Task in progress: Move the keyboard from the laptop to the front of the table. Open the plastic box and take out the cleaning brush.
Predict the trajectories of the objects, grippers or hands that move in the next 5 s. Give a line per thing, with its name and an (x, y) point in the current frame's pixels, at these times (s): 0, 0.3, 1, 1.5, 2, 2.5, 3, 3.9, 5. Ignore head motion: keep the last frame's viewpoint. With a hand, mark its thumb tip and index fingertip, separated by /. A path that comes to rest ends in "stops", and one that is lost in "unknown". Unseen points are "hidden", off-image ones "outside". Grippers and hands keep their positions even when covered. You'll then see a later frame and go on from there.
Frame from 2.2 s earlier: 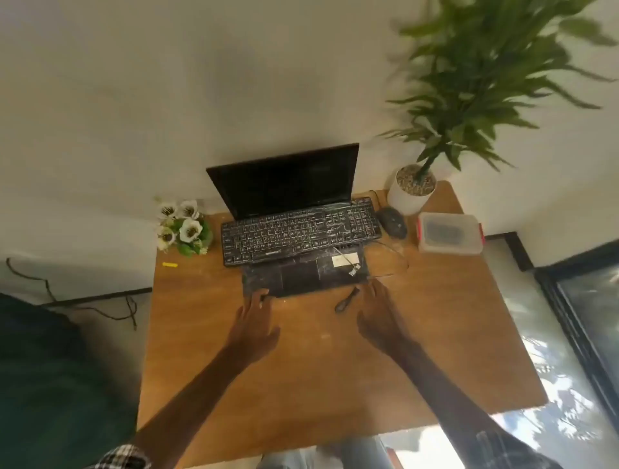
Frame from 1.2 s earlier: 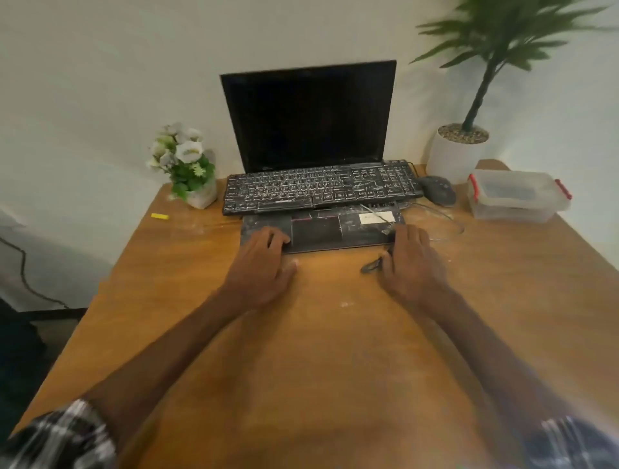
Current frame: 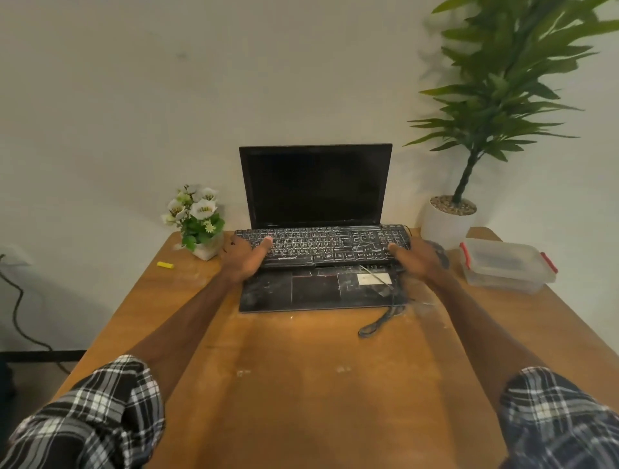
black external keyboard: (324, 245) (329, 249) (331, 360) (324, 353) (316, 350) stops
clear plastic box with red latches: (505, 271) (505, 271) (505, 271) (505, 271) (505, 271) (501, 271) (512, 287) (532, 343) (532, 343)
clear plastic lid: (508, 259) (508, 259) (508, 259) (508, 259) (508, 259) (502, 257) (516, 269) (537, 326) (535, 327)
left hand: (268, 238)/(228, 238) (272, 241)/(225, 240) (264, 406)/(222, 339) (261, 403)/(205, 344) (365, 369)/(319, 305) (477, 273)/(465, 267) (486, 275)/(498, 278) (488, 343)/(485, 339) (495, 335)/(483, 319)
right hand: (392, 245)/(397, 254) (412, 249)/(420, 259) (430, 413)/(447, 391) (418, 393)/(436, 369) (453, 354)/(476, 329) (537, 266)/(553, 257) (556, 290)/(559, 281) (607, 360)/(597, 350) (617, 341)/(600, 351)

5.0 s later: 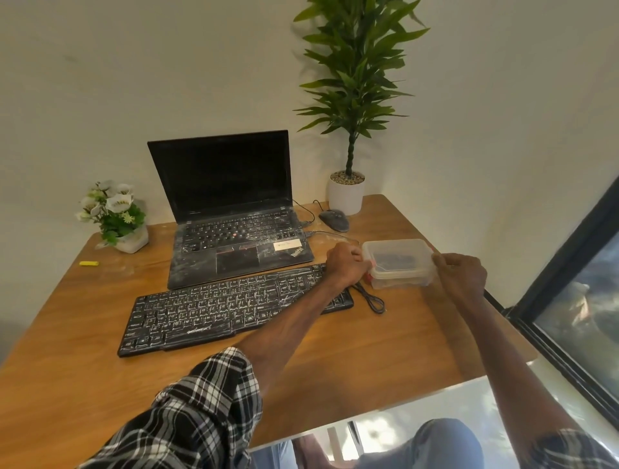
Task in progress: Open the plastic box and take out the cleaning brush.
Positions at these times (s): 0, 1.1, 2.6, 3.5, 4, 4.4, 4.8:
clear plastic lid: (398, 256) (426, 308) (434, 303) stops
black cleaning brush: hidden (393, 262) (389, 258) (323, 291) (311, 297) (287, 297) (277, 303)
left hand: (370, 266)/(363, 257) (379, 314)/(385, 306) (368, 288)/(375, 268) (322, 296)/(321, 294) (299, 308)/(301, 302) (250, 282)/(257, 286) (263, 287)/(265, 282)
right hand: (440, 254)/(435, 263) (470, 303)/(464, 301) (397, 271)/(397, 252) (338, 289)/(331, 275) (312, 293)/(302, 285) (284, 287)/(279, 286) (272, 289)/(264, 294)

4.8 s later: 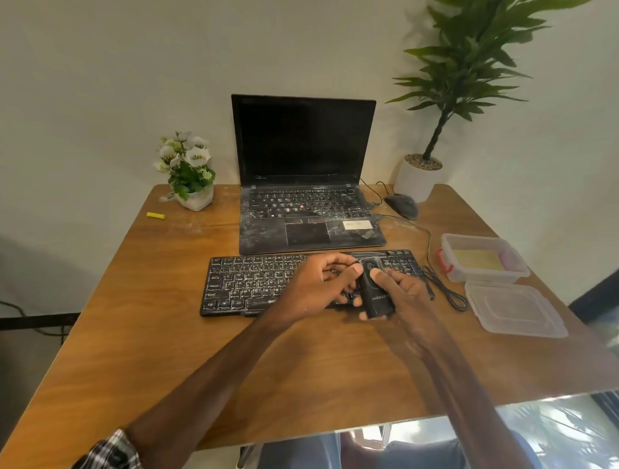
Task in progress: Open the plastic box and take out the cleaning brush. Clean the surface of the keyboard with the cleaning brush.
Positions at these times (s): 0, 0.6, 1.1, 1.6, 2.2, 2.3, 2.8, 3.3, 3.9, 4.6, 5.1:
black cleaning brush: (374, 287) (387, 297) (387, 302) (375, 287) (350, 265) (341, 261) (278, 230) (246, 234) (234, 234) stops
left hand: (358, 269)/(355, 263) (373, 281)/(367, 273) (379, 294)/(370, 282) (360, 274)/(352, 270) (335, 268)/(323, 265) (326, 268)/(315, 267) (245, 246)/(240, 236) (217, 239)/(228, 234) (217, 313)/(220, 231) (217, 317)/(207, 224) (217, 317)/(208, 225)
right hand: (372, 273)/(360, 276) (386, 287)/(369, 286) (384, 288)/(374, 295) (370, 280)/(363, 272) (341, 267)/(349, 261) (333, 261)/(343, 255) (270, 232)/(283, 216) (234, 244)/(243, 223) (223, 248)/(228, 222) (218, 251)/(210, 226) (223, 253)/(215, 227)

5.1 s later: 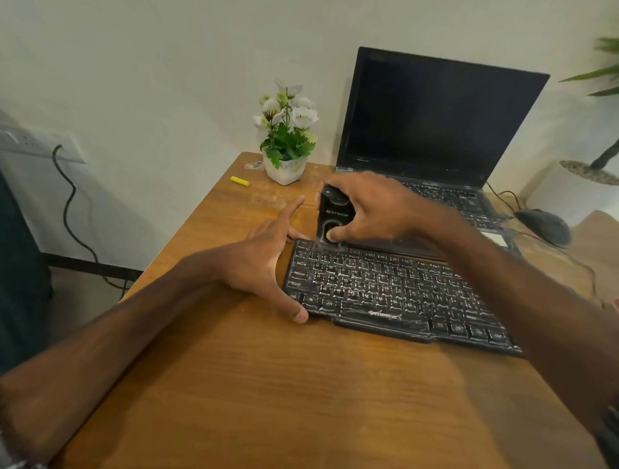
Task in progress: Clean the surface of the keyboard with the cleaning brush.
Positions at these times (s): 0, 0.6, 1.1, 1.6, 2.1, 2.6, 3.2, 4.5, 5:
black cleaning brush: (335, 215) (320, 213) (336, 222) (348, 225) (345, 220) (385, 228) (407, 233) (421, 236) (445, 230)
left hand: (304, 318)/(310, 197) (305, 318)/(305, 197) (303, 316)/(308, 199) (303, 315)/(314, 211) (301, 314)/(321, 229) (301, 314)/(321, 240) stops
right hand: (324, 236)/(320, 201) (318, 231)/(306, 199) (329, 247)/(321, 209) (340, 249)/(335, 213) (339, 243)/(333, 206) (381, 245)/(372, 212) (403, 257)/(392, 223) (413, 258)/(406, 220) (438, 250)/(430, 212)

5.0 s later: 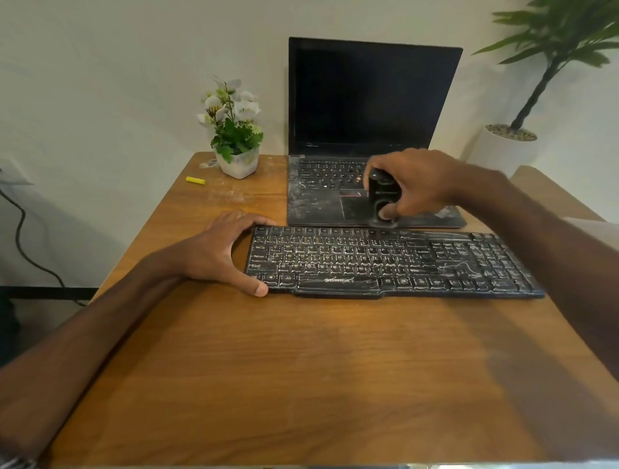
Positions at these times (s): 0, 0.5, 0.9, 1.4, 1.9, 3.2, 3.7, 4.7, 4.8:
black cleaning brush: (384, 197) (389, 206) (384, 201) (399, 191) (384, 205) (418, 205) (423, 205) (414, 205) (411, 201)
left hand: (262, 290)/(275, 224) (263, 289)/(275, 223) (263, 289)/(274, 222) (325, 273)/(330, 211) (373, 304)/(358, 218) (371, 302)/(365, 222) stops
right hand: (381, 216)/(370, 183) (384, 227)/(375, 194) (375, 218)/(381, 180) (394, 206)/(401, 157) (381, 223)/(382, 181) (413, 223)/(413, 182) (419, 224)/(421, 181) (409, 220)/(412, 182) (405, 218)/(409, 177)

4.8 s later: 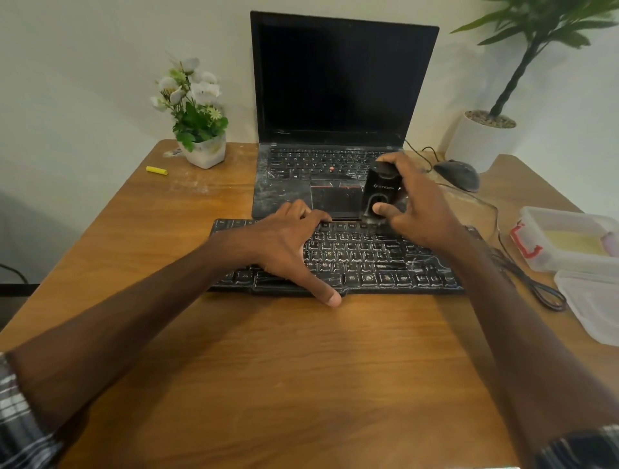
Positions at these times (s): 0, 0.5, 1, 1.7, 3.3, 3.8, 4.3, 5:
black cleaning brush: (380, 192) (362, 190) (336, 196) (308, 192) (246, 189) (230, 195) (273, 178) (408, 185)
left hand: (334, 299)/(333, 214) (334, 300)/(331, 214) (287, 308)/(297, 197) (246, 299)/(259, 200) unknown
right hand: (374, 210)/(377, 166) (360, 208)/(361, 166) (337, 214)/(334, 173) (308, 207)/(304, 166) (249, 206)/(237, 161) (232, 211)/(217, 165) (272, 194)/(265, 147) (402, 199)/(409, 158)

